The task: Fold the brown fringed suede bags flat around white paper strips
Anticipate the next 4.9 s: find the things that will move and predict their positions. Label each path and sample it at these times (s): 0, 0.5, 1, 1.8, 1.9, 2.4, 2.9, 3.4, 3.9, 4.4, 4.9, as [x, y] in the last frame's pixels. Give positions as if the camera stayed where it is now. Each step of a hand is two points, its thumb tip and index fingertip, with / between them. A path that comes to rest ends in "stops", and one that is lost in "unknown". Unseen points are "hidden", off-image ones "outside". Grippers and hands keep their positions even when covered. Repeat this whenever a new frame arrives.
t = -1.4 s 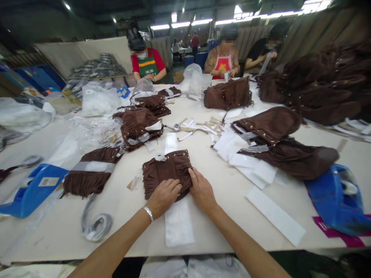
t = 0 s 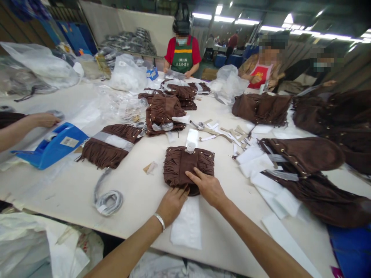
left hand: [186, 198]/[191, 189] [182, 198]/[187, 193] [181, 194]/[182, 192] [180, 178]/[184, 179] [181, 178]/[183, 178] [175, 178]/[181, 179] [177, 169]/[177, 172] [171, 176]/[171, 175] [188, 172]/[188, 159] stops
right hand: [198, 181]/[188, 172] [197, 187]/[187, 179] [192, 198]/[187, 178] [200, 185]/[193, 178] [197, 188]/[192, 179] [202, 187]/[189, 178] [204, 188]/[192, 179] [201, 192]/[193, 182] [202, 190]/[198, 179] [202, 145]/[203, 149] [205, 148]/[204, 147]

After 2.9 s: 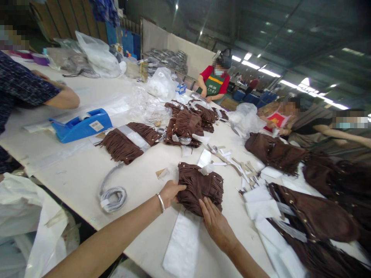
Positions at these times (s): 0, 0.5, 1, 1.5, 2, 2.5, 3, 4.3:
brown fringed suede bag: [199, 190] [198, 194] [205, 195] [202, 194] [201, 195] [200, 195] [205, 196] [203, 193]
left hand: [189, 187]/[188, 190] [180, 192]/[179, 191] [198, 194]/[202, 181] [196, 194]/[201, 181] [198, 194]/[201, 181] [199, 195]/[200, 182] [200, 196]/[201, 184] [195, 266]/[202, 245]
right hand: [209, 217]/[200, 203] [205, 220]/[200, 207] [209, 219]/[208, 205] [216, 170]/[215, 175] [217, 174]/[216, 173] [216, 190]/[216, 182] [200, 232]/[203, 205] [198, 219]/[196, 206]

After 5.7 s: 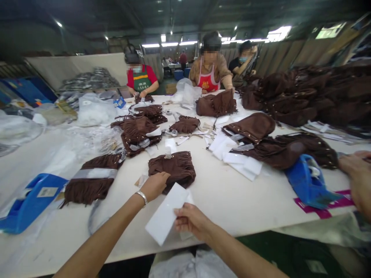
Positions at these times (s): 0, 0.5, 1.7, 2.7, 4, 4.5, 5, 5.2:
short white paper strip: [168, 213] [174, 188] [183, 188] hidden [191, 188] stops
left hand: [163, 185]/[170, 178] [160, 185]/[169, 176] [172, 192]/[177, 181] [183, 177]/[185, 168] [187, 183]/[191, 171] stops
right hand: [177, 210]/[177, 210] [177, 191]/[178, 192] [181, 194]/[182, 196] [189, 188]/[181, 184] [197, 178]/[194, 175] [195, 180]/[194, 180] [191, 172]/[194, 175] [194, 172]/[196, 174]

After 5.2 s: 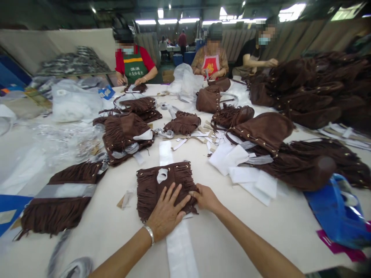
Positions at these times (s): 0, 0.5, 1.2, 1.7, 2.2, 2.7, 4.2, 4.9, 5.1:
brown fringed suede bag: [166, 190] [165, 192] [162, 193] [159, 195] [156, 191] [158, 196] [165, 193] [161, 192] [162, 194]
left hand: [182, 211]/[190, 196] [184, 213]/[188, 195] [181, 213]/[183, 203] [182, 214]/[182, 201] [182, 218]/[167, 186] [172, 219]/[160, 197] [181, 257]/[188, 235] [166, 197]/[167, 185] [167, 198]/[167, 186]
right hand: [193, 192]/[195, 194] [177, 160]/[182, 162] [169, 175]/[169, 174] [167, 177]/[167, 175] [171, 183]/[167, 176] [169, 192]/[167, 184] [171, 187]/[168, 181] [165, 180]/[166, 163] [164, 175]/[157, 168]

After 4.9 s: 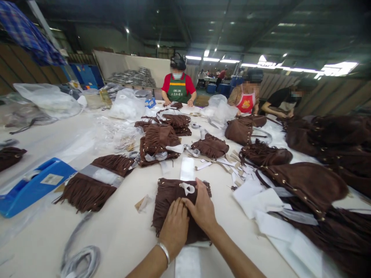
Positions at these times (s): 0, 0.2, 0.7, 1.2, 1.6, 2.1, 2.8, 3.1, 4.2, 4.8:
left hand: [184, 217]/[188, 204] [185, 219]/[187, 206] [185, 220]/[187, 206] [181, 218]/[182, 196] [184, 219]/[185, 198] [185, 221]/[188, 207] stops
right hand: [189, 199]/[194, 182] [189, 193]/[184, 183] [191, 199]/[183, 190] [189, 206]/[182, 195] [191, 210]/[184, 196] [200, 192]/[198, 194] outside outside outside outside

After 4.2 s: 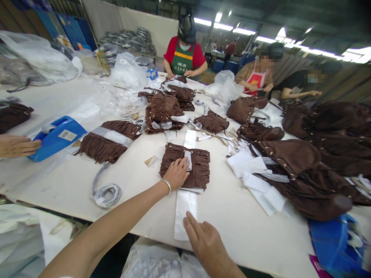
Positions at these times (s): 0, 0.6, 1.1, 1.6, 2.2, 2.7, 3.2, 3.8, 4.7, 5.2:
clear plastic strip: [186, 215] [186, 214] [187, 199] [189, 174] [188, 174] [189, 174] [189, 174] [190, 172] [189, 171] [187, 172]
left hand: [189, 173]/[191, 163] [188, 172]/[190, 163] [188, 171]/[190, 162] [181, 168]/[189, 160] [186, 164]/[186, 159] [185, 165]/[190, 156] [184, 167]/[190, 157] [183, 167]/[190, 157] [185, 165]/[190, 156] [185, 164]/[188, 161]
right hand: [195, 229]/[186, 220] [184, 233]/[181, 233] [189, 200]/[191, 204] [189, 152]/[189, 154] [187, 151]/[188, 152] [190, 152]/[190, 148] [193, 148]/[192, 147] [190, 138]/[189, 138] [191, 141]/[191, 132] [190, 157]/[188, 157]

